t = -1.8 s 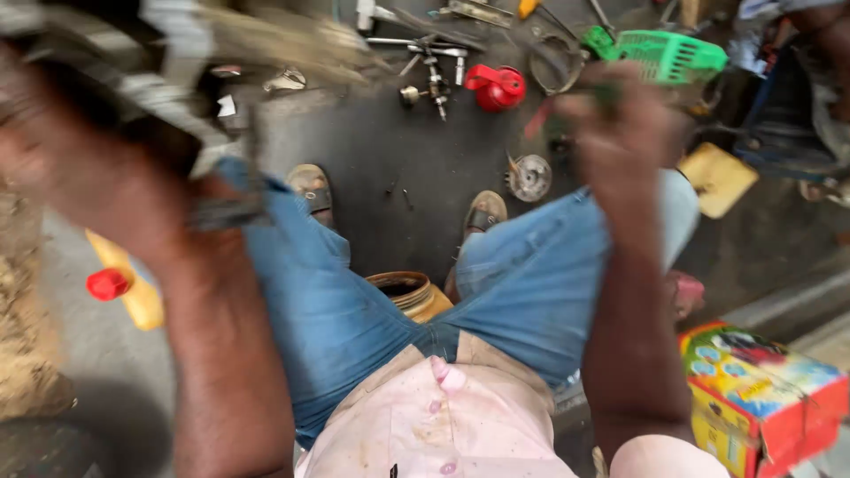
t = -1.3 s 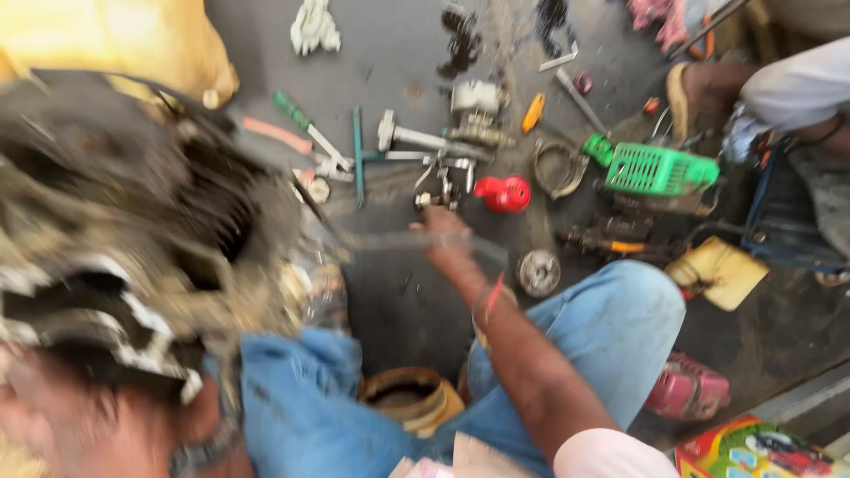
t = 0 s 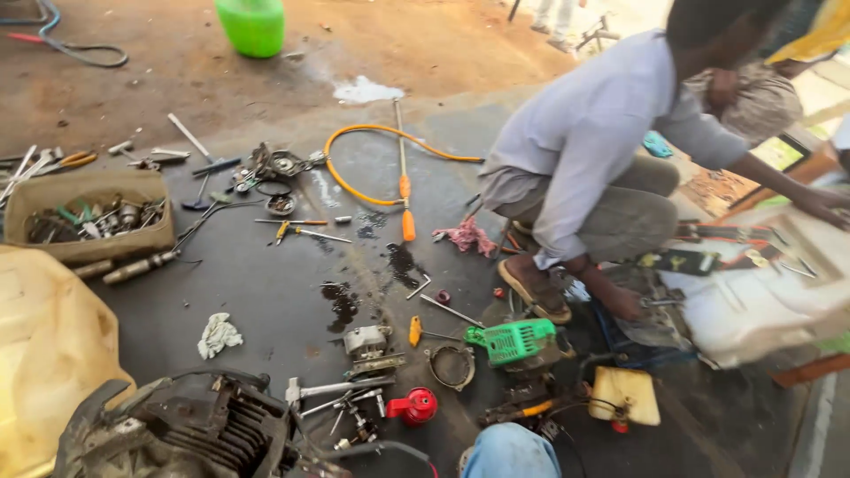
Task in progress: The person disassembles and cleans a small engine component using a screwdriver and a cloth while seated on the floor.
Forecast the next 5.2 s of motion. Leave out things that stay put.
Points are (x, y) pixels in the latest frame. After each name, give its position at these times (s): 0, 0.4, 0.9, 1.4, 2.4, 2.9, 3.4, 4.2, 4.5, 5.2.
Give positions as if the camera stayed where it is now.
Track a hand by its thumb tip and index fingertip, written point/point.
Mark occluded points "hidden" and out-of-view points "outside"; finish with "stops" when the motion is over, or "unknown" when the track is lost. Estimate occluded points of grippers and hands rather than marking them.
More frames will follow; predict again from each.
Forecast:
small metal engine block: (193, 432) (277, 391) (406, 364) (351, 385) (337, 409) (362, 435) (384, 457) (456, 417) (451, 421) (450, 421)
left hand: (150, 458)/(144, 439) (207, 439)/(204, 412) (351, 399)/(351, 375) (295, 426)/(292, 402) (283, 427)/(267, 405) unknown
right hand: (331, 403)/(338, 391) outside outside outside outside outside outside outside outside outside

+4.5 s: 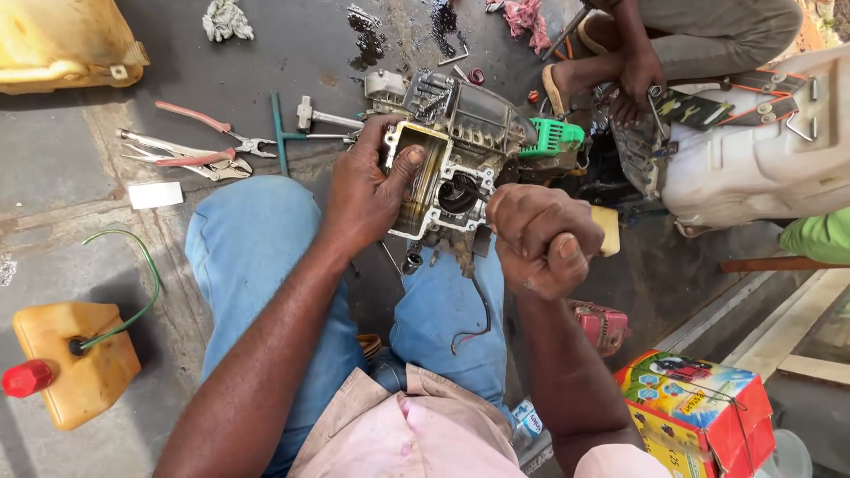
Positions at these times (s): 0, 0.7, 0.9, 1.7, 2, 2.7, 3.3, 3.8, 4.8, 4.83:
large green-handled screwdriver: (486, 204) (478, 212) (486, 215) (471, 209) (469, 219) (465, 237) (461, 224) stops
left hand: (424, 150)/(408, 121) (422, 150)/(406, 121) (431, 165)/(410, 128) (436, 169)/(416, 133) (438, 165)/(415, 127) (430, 159)/(410, 127) (432, 157)/(408, 124) (440, 161)/(413, 124) (432, 157)/(408, 122) (432, 157)/(408, 121)
right hand: (567, 248)/(530, 256) (553, 259)/(520, 268) (574, 248)/(535, 262) (530, 207)/(515, 237) (518, 200)/(510, 233) (430, 312)/(462, 305) (427, 302)/(449, 294) (411, 297)/(427, 295) (433, 308)/(455, 300) (431, 309)/(452, 300)

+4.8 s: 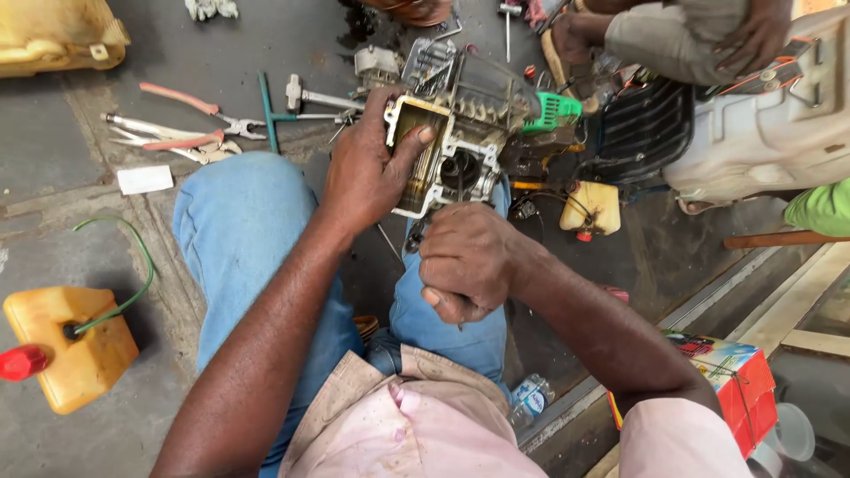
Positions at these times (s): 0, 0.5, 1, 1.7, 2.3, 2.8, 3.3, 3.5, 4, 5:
large green-handled screwdriver: (461, 197) (461, 192) (461, 200) (464, 192) (480, 196) (465, 206) (470, 198) (469, 199) (483, 190) (459, 185)
right hand: (430, 284)/(452, 275) (434, 283)/(456, 273) (445, 288)/(462, 278) (457, 277)/(472, 276) (485, 281)/(489, 277) (468, 295)/(476, 289) (465, 293)/(472, 285) (484, 296)/(484, 288) (550, 245)/(526, 256) (488, 190)/(501, 213)

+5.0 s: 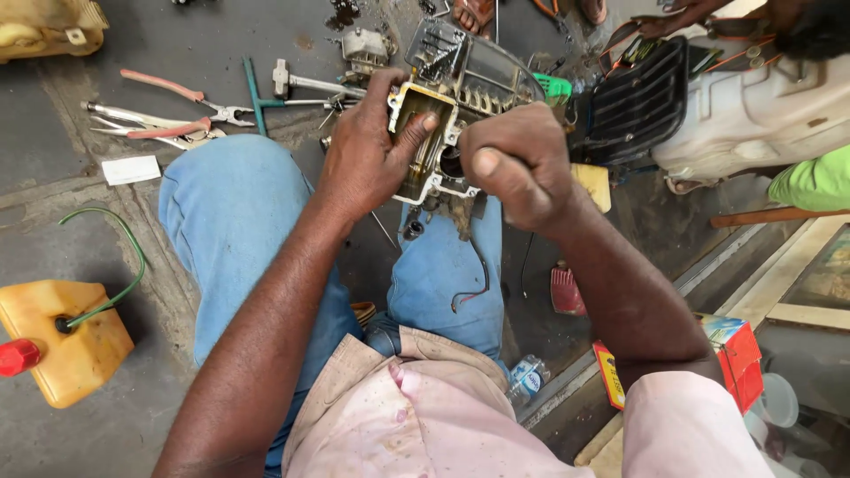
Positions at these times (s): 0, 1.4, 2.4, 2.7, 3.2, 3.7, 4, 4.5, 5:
large green-handled screwdriver: (458, 157) (473, 148) (476, 161) (489, 154) (463, 174) (451, 173) (452, 185) (451, 172) (453, 176)
left hand: (434, 117)/(408, 75) (427, 112)/(402, 75) (421, 112)/(399, 76) stops
right hand: (488, 159)/(500, 183) (535, 158)/(522, 190) (538, 176)/(520, 202) (563, 191)/(531, 208) (474, 259)/(477, 251) (421, 246)/(444, 248) (423, 265)/(453, 263) (423, 256)/(442, 248) (421, 264)/(443, 255)

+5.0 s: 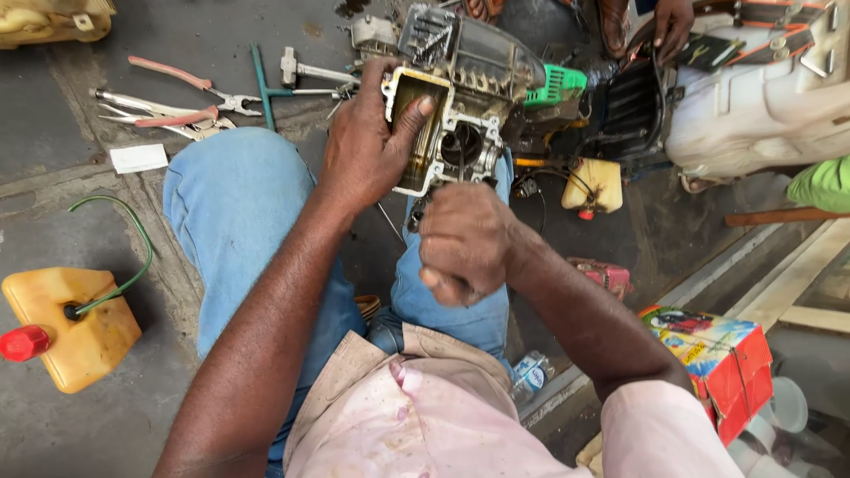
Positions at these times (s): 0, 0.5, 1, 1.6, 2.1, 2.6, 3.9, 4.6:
small metal engine block: (458, 100) (465, 105) (468, 103) (468, 103) (469, 102) (466, 101) (437, 106) (257, 184)
large green-handled screwdriver: (462, 177) (464, 180) (450, 170) (454, 176) (459, 173) (467, 174) (596, 216) (543, 21)
left hand: (428, 104)/(404, 70) (434, 104)/(407, 64) (438, 106)/(411, 65) (435, 106)/(410, 66) (435, 107)/(410, 69) (435, 105)/(410, 69) (395, 85)/(381, 71) (233, 203)/(165, 166)
right hand: (426, 266)/(449, 257) (415, 255)/(434, 251) (414, 255)/(437, 251) (418, 261)/(438, 255) (422, 258)/(441, 253) (420, 253)/(443, 252) (567, 206)/(571, 211) (477, 93)/(478, 91)

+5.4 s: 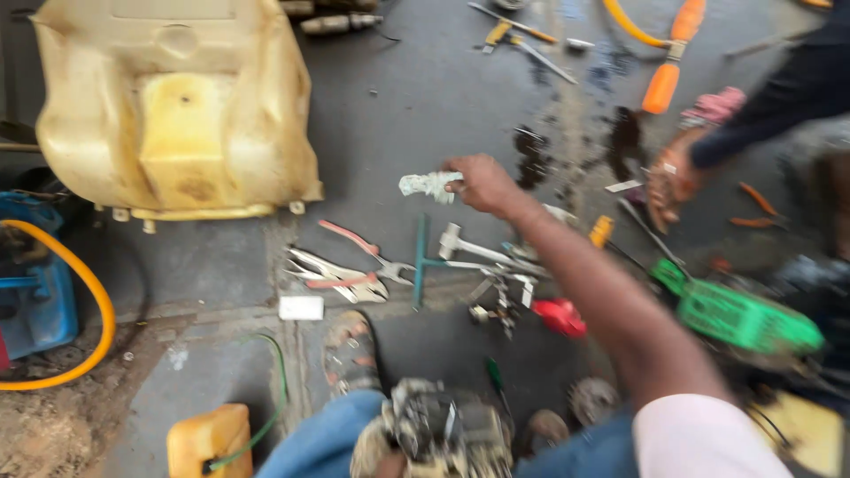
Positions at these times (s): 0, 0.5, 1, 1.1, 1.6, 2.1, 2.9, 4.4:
small metal engine block: (436, 432) (463, 455) outside outside outside outside (558, 465) (479, 430)
thin green-handled screwdriver: (499, 385) hidden hidden hidden hidden hidden hidden (582, 412)
crumpled white cloth: (429, 186) outside hidden hidden hidden hidden hidden outside
left hand: (376, 459)/(336, 417) outside/(397, 430) outside/(463, 447) outside/(480, 452) outside/(496, 443) outside/(489, 453) outside outside/(425, 446)
right hand: (451, 189)/(445, 170) outside outside outside outside outside outside/(572, 474) (594, 463)/(633, 441)

